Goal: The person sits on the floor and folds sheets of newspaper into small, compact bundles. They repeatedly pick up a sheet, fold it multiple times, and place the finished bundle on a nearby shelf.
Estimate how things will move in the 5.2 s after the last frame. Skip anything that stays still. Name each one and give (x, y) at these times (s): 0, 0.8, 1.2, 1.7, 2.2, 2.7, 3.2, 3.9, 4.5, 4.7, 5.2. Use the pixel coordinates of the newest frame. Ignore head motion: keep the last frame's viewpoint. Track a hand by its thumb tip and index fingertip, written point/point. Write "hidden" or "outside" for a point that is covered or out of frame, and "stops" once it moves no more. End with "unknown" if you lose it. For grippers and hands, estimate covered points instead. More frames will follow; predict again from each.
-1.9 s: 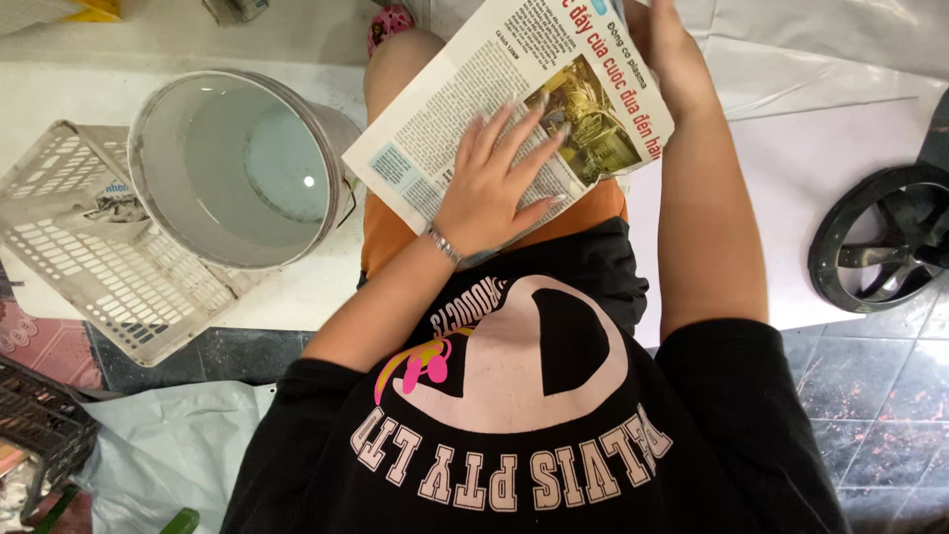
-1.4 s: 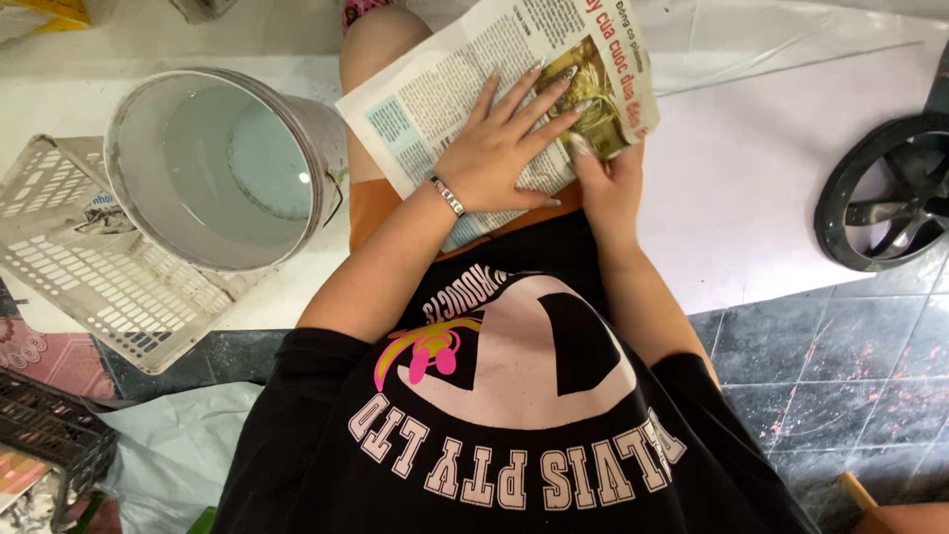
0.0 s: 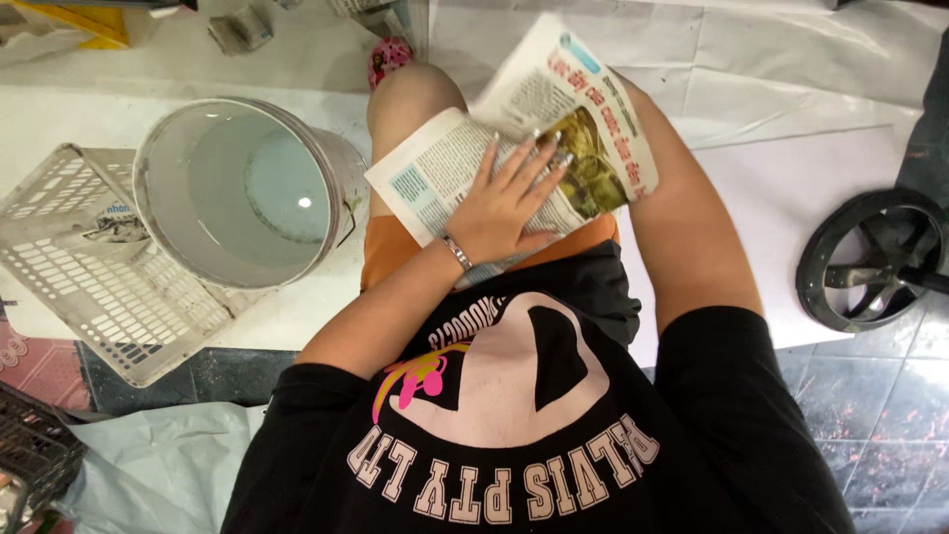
newspaper sheet: (516, 151) (518, 149) (512, 144) (489, 143) (485, 152) (483, 168) (481, 179) (470, 159) (471, 158) (472, 155) (475, 137)
left hand: (555, 239)/(561, 162) (554, 239)/(564, 169) (551, 229)/(555, 149) (540, 235)/(529, 157) (492, 160)/(464, 104) (554, 61)/(541, 74) (447, 108)/(468, 127) (520, 167)/(535, 113) (457, 268)/(477, 222) (456, 229)/(480, 220) (479, 227)/(484, 211)
right hand: (560, 33)/(520, 58) (598, 38)/(562, 77) (653, 182)/(605, 149) (554, 188)/(545, 154) (552, 209)/(530, 164) (549, 206)/(533, 170) (546, 196)/(531, 172) (529, 238)/(524, 174) (527, 224)/(518, 170) (522, 229)/(508, 174) (513, 208)/(495, 182)

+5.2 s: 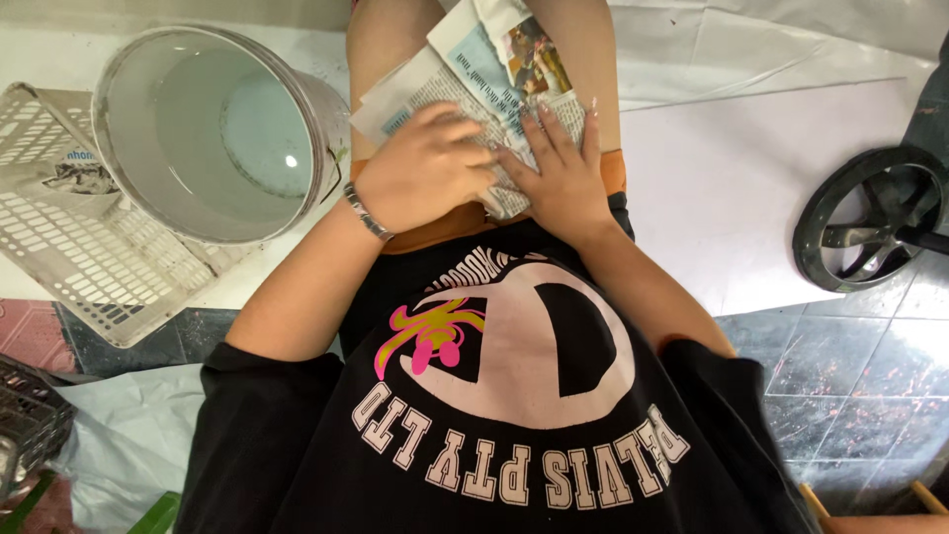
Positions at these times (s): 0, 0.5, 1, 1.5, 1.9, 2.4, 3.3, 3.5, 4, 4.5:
newspaper sheet: (482, 96) (512, 83) (523, 64) (519, 48) (535, 83) (555, 97) (545, 141) (537, 121) (542, 102) (488, 120)
left hand: (483, 197)/(490, 180) (491, 202)/(502, 197) (520, 125)/(514, 104) (534, 115)/(526, 90) (502, 138)/(502, 110) (517, 162)/(518, 138) (505, 222)/(512, 175) (498, 196)/(497, 157) (489, 171)/(489, 146) (482, 174)/(482, 136)
right hand: (517, 178)/(500, 149) (529, 165)/(524, 128) (535, 155)/(550, 116) (540, 167)/(572, 106) (603, 163)/(595, 121) (574, 162)/(582, 126) (567, 173)/(600, 152) (661, 137)/(702, 73) (560, 186)/(553, 166) (519, 191)/(517, 145)

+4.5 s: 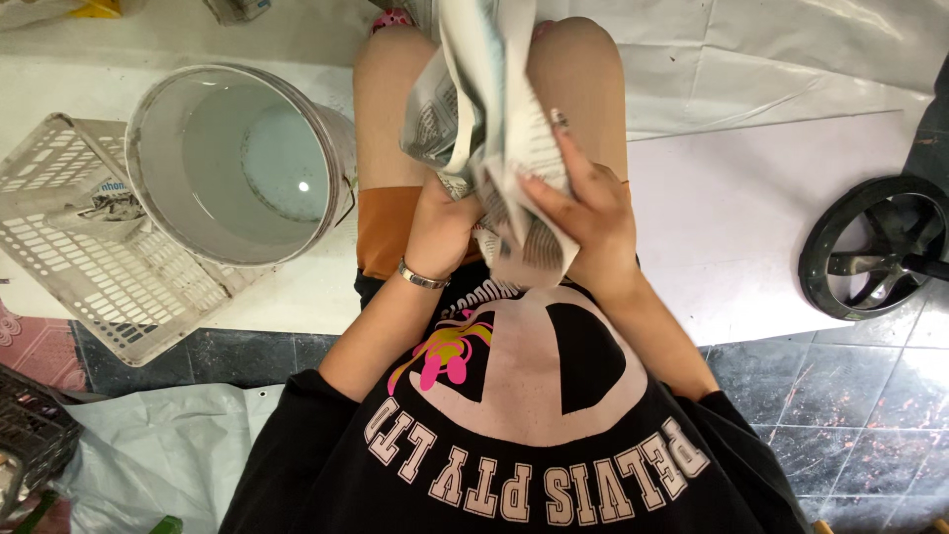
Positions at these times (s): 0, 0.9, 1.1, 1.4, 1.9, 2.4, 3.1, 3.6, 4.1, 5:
newspaper sheet: (497, 141) (493, 105) (497, 104) (536, 147) (539, 200) (513, 207) (518, 217) (549, 239) (536, 246) (549, 213)
left hand: (491, 192)/(490, 155) (529, 234)/(475, 143) (507, 194)/(481, 141) (510, 226)/(501, 166) (531, 241)/(525, 181) (512, 235)/(511, 176) (521, 254)/(507, 194) (544, 253)/(530, 216) (541, 258)/(530, 223) (540, 188)/(547, 158)
right hand: (526, 208)/(525, 164) (501, 213)/(508, 139) (496, 232)/(548, 133) (593, 208)/(564, 114) (555, 200)/(537, 151) (535, 259)/(520, 178) (513, 288)/(525, 215) (626, 149)/(589, 149) (542, 217)/(551, 214) (599, 182)/(593, 186)

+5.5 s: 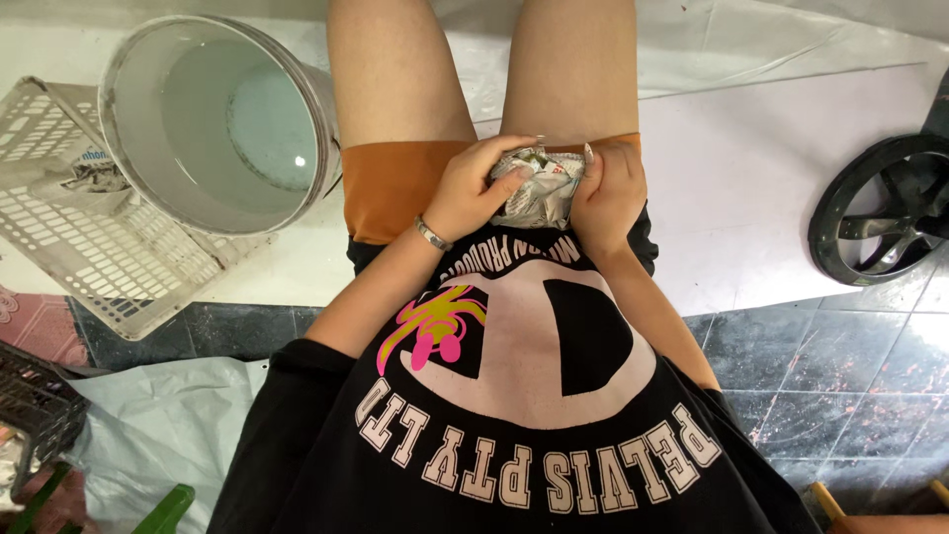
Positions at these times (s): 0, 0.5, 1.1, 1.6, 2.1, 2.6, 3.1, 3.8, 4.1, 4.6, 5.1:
newspaper sheet: (537, 187) (536, 213) (533, 203) (560, 151) (580, 139) (574, 155) (562, 137) (549, 175) (536, 166) (500, 162) (516, 194)
left hand: (527, 170)/(532, 137) (509, 208)/(518, 192) (520, 171)/(555, 161) (523, 94)/(511, 58) (577, 137)/(578, 83) (570, 209)/(578, 109) (562, 146)/(572, 53) (540, 231)/(566, 96) (583, 241)/(543, 81) (454, 151)/(490, 47) (508, 165)/(546, 134)
right hand: (593, 149)/(591, 154) (584, 186)/(584, 179) (584, 171)/(580, 170) (614, 110)/(608, 116) (617, 99)/(623, 91) (562, 228)/(581, 114) (553, 205)/(593, 98) (538, 223)/(594, 129) (532, 235)/(592, 112) (524, 236)/(553, 214) (483, 250)/(509, 239)

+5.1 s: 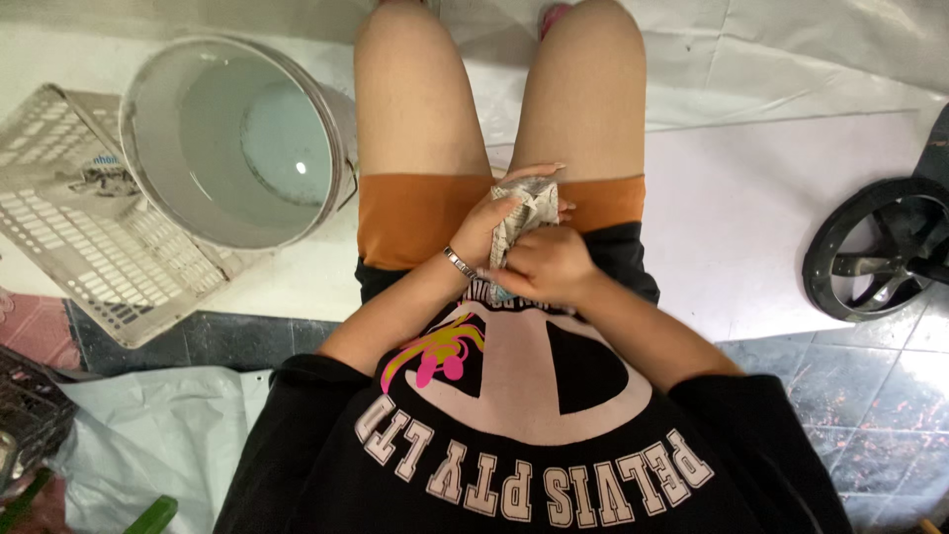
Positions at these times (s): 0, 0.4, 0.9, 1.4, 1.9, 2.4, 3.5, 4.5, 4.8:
newspaper sheet: (522, 223) (521, 216) (516, 244) (514, 239) (518, 223) (522, 213) (509, 208) (506, 224) (505, 221)
left hand: (516, 195)/(552, 168) (522, 191)/(550, 169) (518, 216)/(551, 197) (520, 196)/(546, 194) (492, 161)/(541, 174) (502, 175)/(557, 180) (472, 165)/(549, 162) (507, 176)/(496, 166) (506, 180)/(497, 165)
right hand: (488, 275)/(513, 265) (485, 252)/(506, 254) (553, 183)/(559, 160) (534, 179)/(518, 184) (551, 206)/(561, 220) (465, 256)/(506, 283) (523, 243)/(525, 255) (523, 164)/(526, 160) (524, 162)/(528, 158)

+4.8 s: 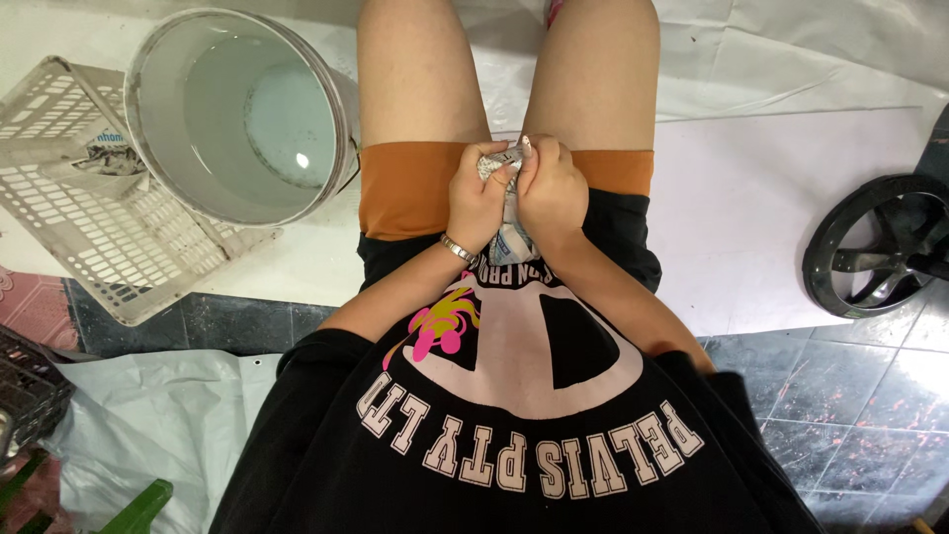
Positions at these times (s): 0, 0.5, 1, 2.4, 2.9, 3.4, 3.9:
newspaper sheet: (507, 205) (517, 206) (520, 207) (563, 129) (540, 128) (511, 259) (513, 233)
left hand: (510, 162)/(501, 147) (525, 184)/(512, 156) (516, 173)/(522, 151) (503, 179)/(444, 117) (511, 152)/(487, 126) (510, 235)/(502, 219) (501, 216)/(505, 177)
right hand: (528, 144)/(533, 140) (526, 171)/(537, 141) (533, 166)/(541, 149) (652, 109)/(627, 85) (634, 142)/(618, 93) (511, 237)/(511, 176) (524, 211)/(524, 198)

